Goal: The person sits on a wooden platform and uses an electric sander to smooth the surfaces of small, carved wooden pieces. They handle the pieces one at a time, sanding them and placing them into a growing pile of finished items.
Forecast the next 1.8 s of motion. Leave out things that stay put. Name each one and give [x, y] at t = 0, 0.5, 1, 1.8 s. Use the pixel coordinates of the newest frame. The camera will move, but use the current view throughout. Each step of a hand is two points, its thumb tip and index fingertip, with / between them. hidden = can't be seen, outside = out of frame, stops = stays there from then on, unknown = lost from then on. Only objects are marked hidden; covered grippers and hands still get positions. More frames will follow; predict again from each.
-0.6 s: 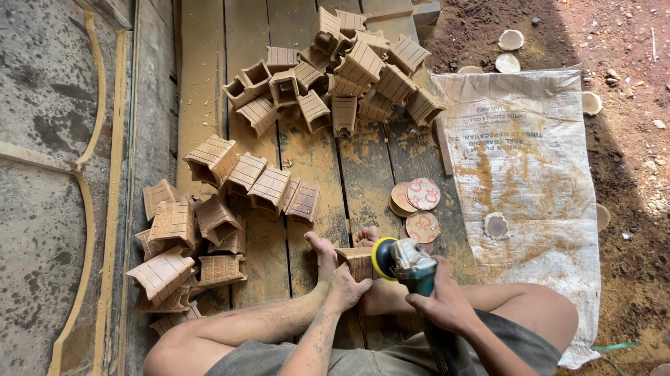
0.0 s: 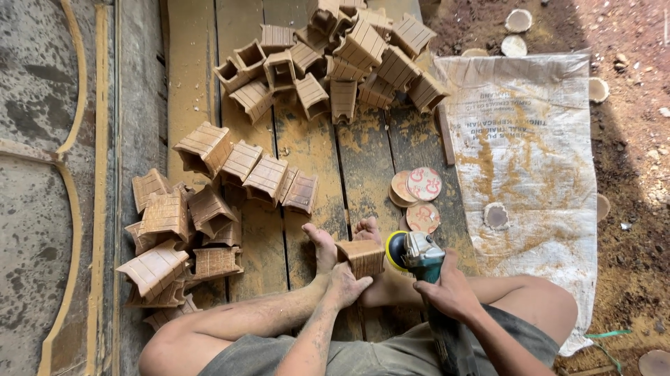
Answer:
teal electric sander with yellow pad: [421, 257] [419, 261] [418, 259] [393, 277]
right hand: [415, 280]/[438, 257] [416, 287]/[437, 259] [418, 292]/[435, 254] [401, 309]/[414, 265]

